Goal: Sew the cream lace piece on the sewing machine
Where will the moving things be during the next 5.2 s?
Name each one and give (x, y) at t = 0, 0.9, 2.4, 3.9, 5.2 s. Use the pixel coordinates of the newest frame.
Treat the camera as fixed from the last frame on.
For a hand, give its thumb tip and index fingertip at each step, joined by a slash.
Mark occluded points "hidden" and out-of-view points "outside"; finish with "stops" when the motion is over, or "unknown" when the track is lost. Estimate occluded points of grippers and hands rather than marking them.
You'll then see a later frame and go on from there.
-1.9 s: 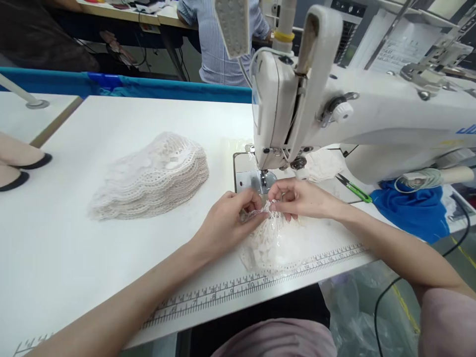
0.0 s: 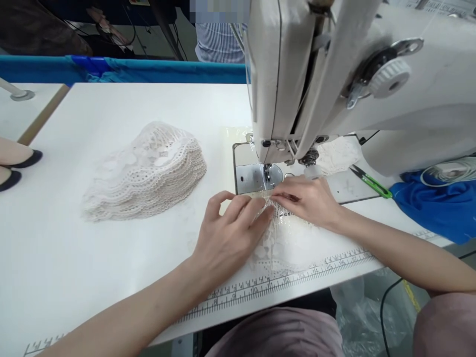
cream lace piece: (279, 236) (276, 223) (277, 207) (276, 185) (274, 187)
left hand: (264, 214)/(272, 210) (267, 210)/(274, 196) (270, 205)/(275, 188) (275, 196)/(254, 211) (261, 206)/(275, 196)
right hand: (275, 194)/(271, 195) (282, 198)/(276, 186) (282, 188)/(277, 178) (292, 183)/(279, 183) (292, 194)/(281, 201)

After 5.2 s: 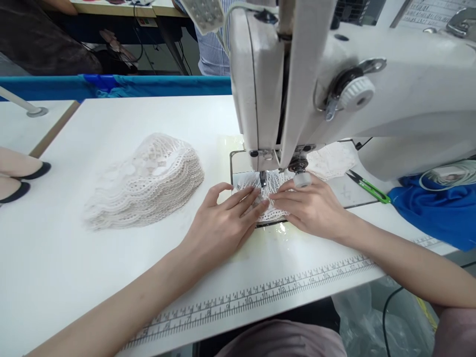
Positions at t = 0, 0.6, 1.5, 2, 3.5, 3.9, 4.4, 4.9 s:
cream lace piece: (269, 194) (267, 188) (262, 189) (260, 185) (251, 168) (249, 165) (252, 193) (269, 214)
left hand: (256, 214)/(270, 203) (257, 202)/(270, 192) (261, 215)/(271, 204) (263, 218)/(270, 202) (260, 203)/(264, 188) (258, 200)/(263, 184) (249, 201)/(261, 192) (260, 210)/(267, 197)
right hand: (287, 200)/(276, 208) (284, 190)/(274, 195) (278, 200)/(270, 203) (279, 198)/(271, 202) (272, 198)/(271, 188) (273, 196)/(270, 187) (282, 199)/(265, 199) (288, 196)/(274, 199)

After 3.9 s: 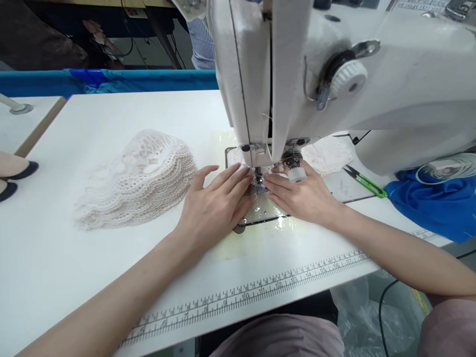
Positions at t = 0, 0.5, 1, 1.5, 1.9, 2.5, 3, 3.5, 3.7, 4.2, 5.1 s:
cream lace piece: (244, 162) (248, 190) (265, 210) (267, 207) (267, 206) (261, 198) (260, 200) (260, 195) (259, 193) (255, 185) (250, 176)
left hand: (253, 197)/(258, 180) (244, 198)/(256, 189) (256, 207)/(263, 194) (263, 209)/(265, 191) (263, 209)/(264, 189) (258, 216)/(262, 203) (251, 217)/(263, 205) (250, 209)/(261, 195) (250, 208)/(262, 194) (254, 216)/(264, 202) (257, 212)/(262, 196)
right hand: (269, 193)/(266, 183) (277, 195)/(261, 195) (284, 192)/(271, 195) (283, 190)/(270, 188) (283, 190)/(271, 187) (276, 202)/(266, 199) (278, 204)/(269, 209) (278, 197)/(263, 199) (274, 200)/(262, 200) (272, 202)/(263, 198) (272, 201)/(263, 196)

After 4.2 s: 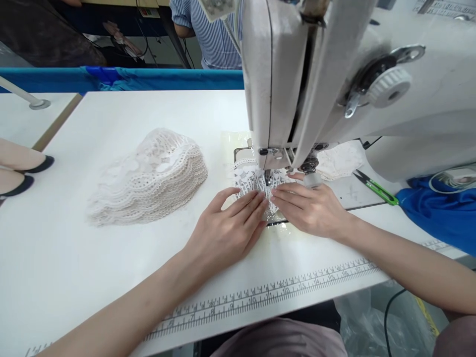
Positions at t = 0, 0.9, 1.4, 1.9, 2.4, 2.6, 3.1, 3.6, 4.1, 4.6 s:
cream lace piece: (265, 187) (260, 178) (252, 166) (249, 166) (266, 244) (266, 247) (272, 251) (272, 257) (275, 259) (335, 306)
left hand: (263, 219)/(273, 205) (266, 215)/(271, 199) (266, 205)/(268, 184) (267, 210)/(260, 188) (255, 208)/(246, 205) (254, 206)/(253, 207) (260, 218)/(261, 222) (257, 217)/(261, 222) (260, 219)/(266, 224) (295, 276)/(291, 288)
right hand: (281, 205)/(272, 201) (281, 204)/(272, 199) (278, 199)/(270, 190) (287, 197)/(271, 192) (289, 220)/(282, 236) (288, 221)/(279, 226) (279, 216)/(272, 207) (280, 220)/(271, 211) (281, 223)/(279, 223) (300, 271)/(304, 275)

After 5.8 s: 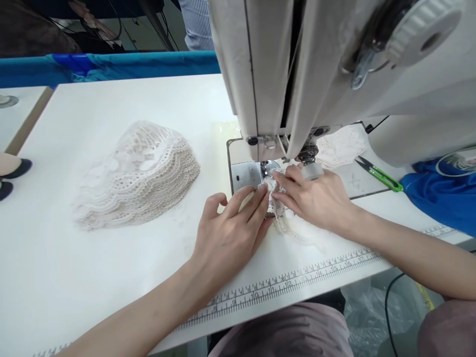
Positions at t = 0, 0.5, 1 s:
left hand: (267, 214)/(274, 200) (268, 208)/(269, 192) (269, 204)/(269, 189)
right hand: (275, 192)/(283, 186) (276, 190)/(277, 174) (276, 185)/(277, 171)

